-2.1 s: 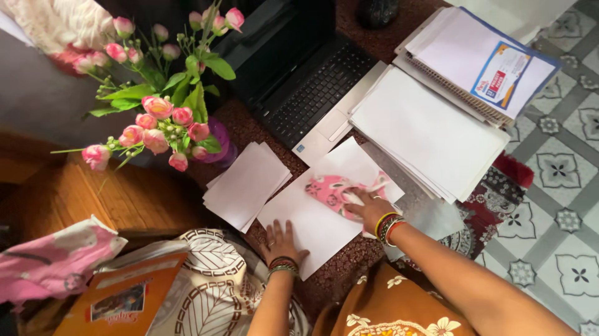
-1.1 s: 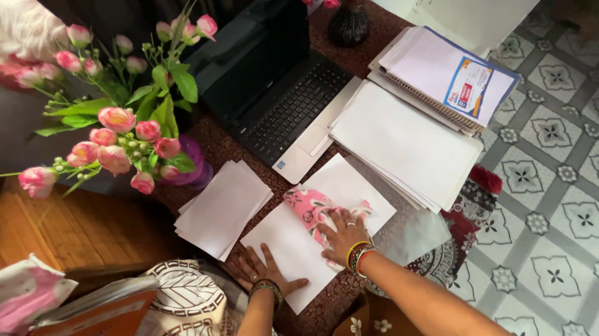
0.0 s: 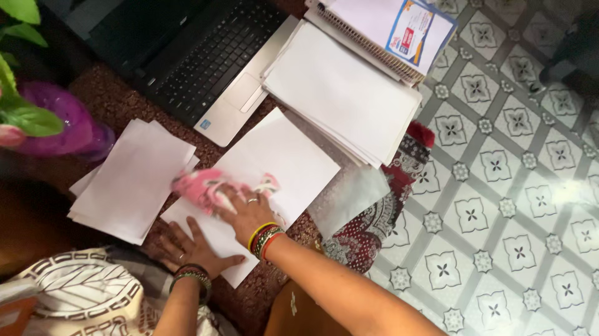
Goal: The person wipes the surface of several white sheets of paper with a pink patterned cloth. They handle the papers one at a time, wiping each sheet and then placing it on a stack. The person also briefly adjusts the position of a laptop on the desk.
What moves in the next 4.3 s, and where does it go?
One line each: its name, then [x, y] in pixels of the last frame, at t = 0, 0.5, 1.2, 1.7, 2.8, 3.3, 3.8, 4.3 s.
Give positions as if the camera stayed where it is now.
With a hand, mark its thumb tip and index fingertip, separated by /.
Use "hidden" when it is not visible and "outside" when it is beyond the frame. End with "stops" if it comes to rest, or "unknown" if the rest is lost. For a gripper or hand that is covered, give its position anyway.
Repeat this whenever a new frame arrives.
pink patterned cloth: [215, 191] [214, 184] [217, 185] [236, 177] [210, 207] [235, 190] [289, 146] [220, 214]
right hand: [240, 223]/[214, 206] [245, 218]/[208, 200] [243, 226]/[213, 204] [258, 218]/[226, 193] [249, 240]/[213, 223] [226, 214]/[238, 185] [287, 183]/[279, 157] [248, 244]/[220, 233]

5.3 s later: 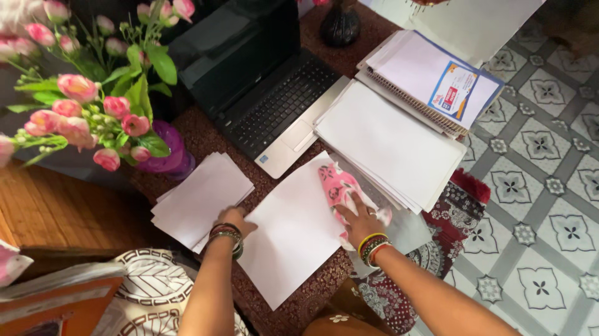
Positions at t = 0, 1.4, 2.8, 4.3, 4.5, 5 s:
pink patterned cloth: [344, 194] [319, 208] [327, 179] [331, 193] stops
single white paper sheet: [299, 227] [303, 225] [301, 243] [294, 264] stops
clear plastic folder: [398, 231] [398, 231] [399, 237] [310, 181] [305, 200] [287, 190]
left hand: [255, 227]/[245, 213] [295, 277]/[261, 233] [291, 277]/[262, 248] [248, 194]/[277, 199] [249, 170]/[273, 174] [220, 189]/[230, 183]
right hand: [348, 229]/[339, 206] [323, 242]/[315, 215] [344, 202]/[351, 182] [357, 226]/[344, 210] [334, 224]/[338, 217] [351, 185]/[359, 190]

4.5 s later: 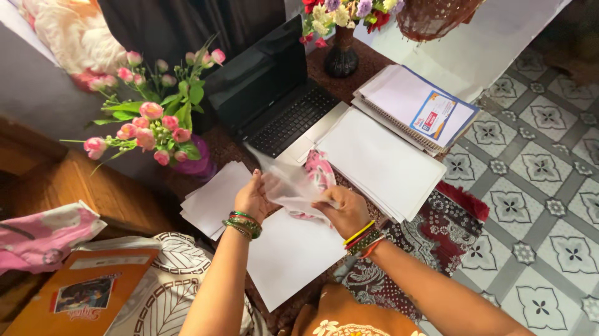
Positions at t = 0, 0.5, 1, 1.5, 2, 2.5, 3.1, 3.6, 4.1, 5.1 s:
single white paper sheet: [292, 250] [292, 250] [292, 250] [319, 240] [313, 132] [341, 118] [351, 201] [337, 196] [312, 189] [317, 183]
clear plastic folder: [290, 184] [285, 184] [281, 207] [294, 209] [284, 208] [315, 207] [280, 213] [271, 228] [253, 244] [253, 244]
left hand: [256, 168]/[276, 173] [236, 185]/[244, 180] [234, 213]/[222, 208] [238, 212]/[230, 189] [236, 200]/[243, 179] [303, 203]/[317, 181] [263, 211]/[264, 190] [237, 223]/[232, 205] [308, 209]/[294, 193] [338, 189]/[321, 173]
right hand: [316, 207]/[320, 202] [337, 181]/[344, 186] [357, 214]/[357, 224] [372, 211]/[382, 217] [381, 122]/[384, 108] [391, 115]/[393, 103] [365, 151]/[371, 143] [346, 158]/[351, 152] [321, 153]/[332, 144] [399, 187]/[431, 194]

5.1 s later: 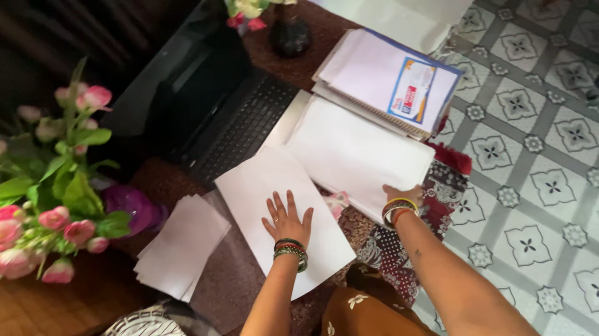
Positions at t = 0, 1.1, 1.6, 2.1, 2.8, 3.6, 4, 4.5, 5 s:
sheaf of white papers: [360, 157] [347, 151] [288, 219] [282, 219] [269, 229] [274, 225] [278, 233] [277, 233] [286, 233]
left hand: [311, 211]/[288, 193] [307, 220]/[291, 198] [257, 229]/[242, 220] [258, 232]/[253, 220] [254, 238]/[243, 228] [256, 238]/[246, 225] [255, 235]/[247, 227] [256, 235]/[250, 227] [271, 238]/[234, 227]
right hand: [383, 187]/[420, 188] [364, 199]/[371, 198] [310, 261]/[321, 264] [319, 252]/[323, 254] [331, 234]/[344, 227] [324, 232]/[325, 216] [313, 232]/[318, 204] [315, 234]/[312, 208] [317, 218]/[319, 191]

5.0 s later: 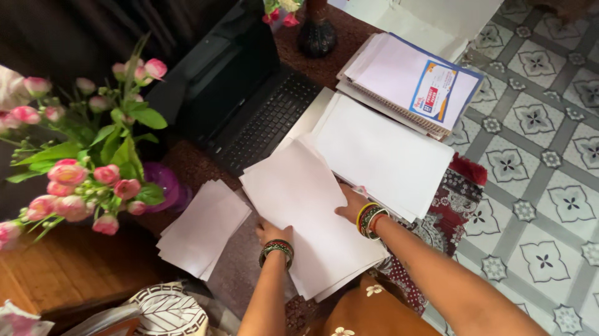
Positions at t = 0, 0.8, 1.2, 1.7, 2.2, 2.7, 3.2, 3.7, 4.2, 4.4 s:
clear plastic folder: [239, 264] [239, 264] [239, 264] [239, 264] [239, 264] [239, 264] [239, 264] [249, 256] [258, 255] [257, 254]
sheaf of white papers: [311, 217] [310, 219] [308, 217] [303, 246] hidden hidden hidden hidden hidden hidden
thin sheaf of white papers: [383, 155] [370, 150] [369, 142] [327, 176] [296, 199] [293, 199] [306, 201] [305, 207] [318, 207] [316, 208]
left hand: [291, 228]/[256, 216] [293, 231]/[258, 216] [285, 234]/[256, 220] [281, 225]/[260, 214] [275, 225]/[255, 213] [278, 233]/[259, 216] [285, 233]/[261, 220] [254, 257]/[216, 276] [212, 276]/[209, 277] [225, 256]/[221, 253]
right hand: [337, 209]/[338, 184] [412, 178]/[420, 186] [398, 178]/[396, 181] [356, 229]/[357, 224] [305, 266]/[311, 287] [314, 243]/[312, 215] [338, 229]/[347, 204] [348, 199]/[363, 196] [358, 211]/[365, 199] [357, 211]/[362, 202]

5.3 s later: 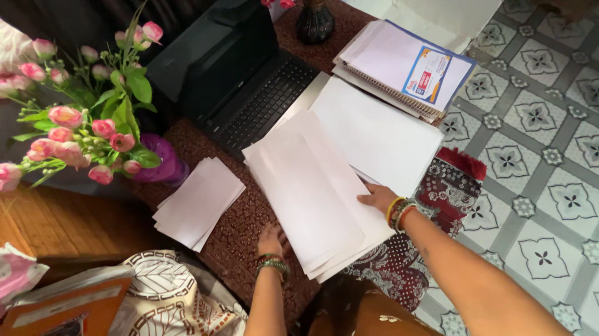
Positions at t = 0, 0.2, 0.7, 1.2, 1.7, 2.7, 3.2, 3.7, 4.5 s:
clear plastic folder: [309, 198] [316, 198] [317, 202] [310, 204] [307, 209] [327, 180] [357, 179] [366, 154] [355, 153]
thin sheaf of white papers: [318, 194] [322, 196] [322, 201] [315, 205] [311, 210] [327, 180] [357, 180] [366, 160] [355, 160]
left hand: [273, 228]/[272, 224] [287, 225]/[286, 221] [290, 217]/[275, 215] [284, 220]/[282, 219] [290, 222]/[286, 222] [301, 189]/[295, 179] [331, 191]/[324, 189] [349, 184]/[350, 187] [346, 191]/[348, 197]
right hand: [358, 200]/[358, 193] [363, 203]/[362, 191] [364, 201]/[365, 193] [354, 203]/[356, 207] [345, 200]/[353, 194] [370, 169]/[378, 156] [396, 168]/[397, 152] [405, 145]/[403, 133] [400, 142]/[397, 128]

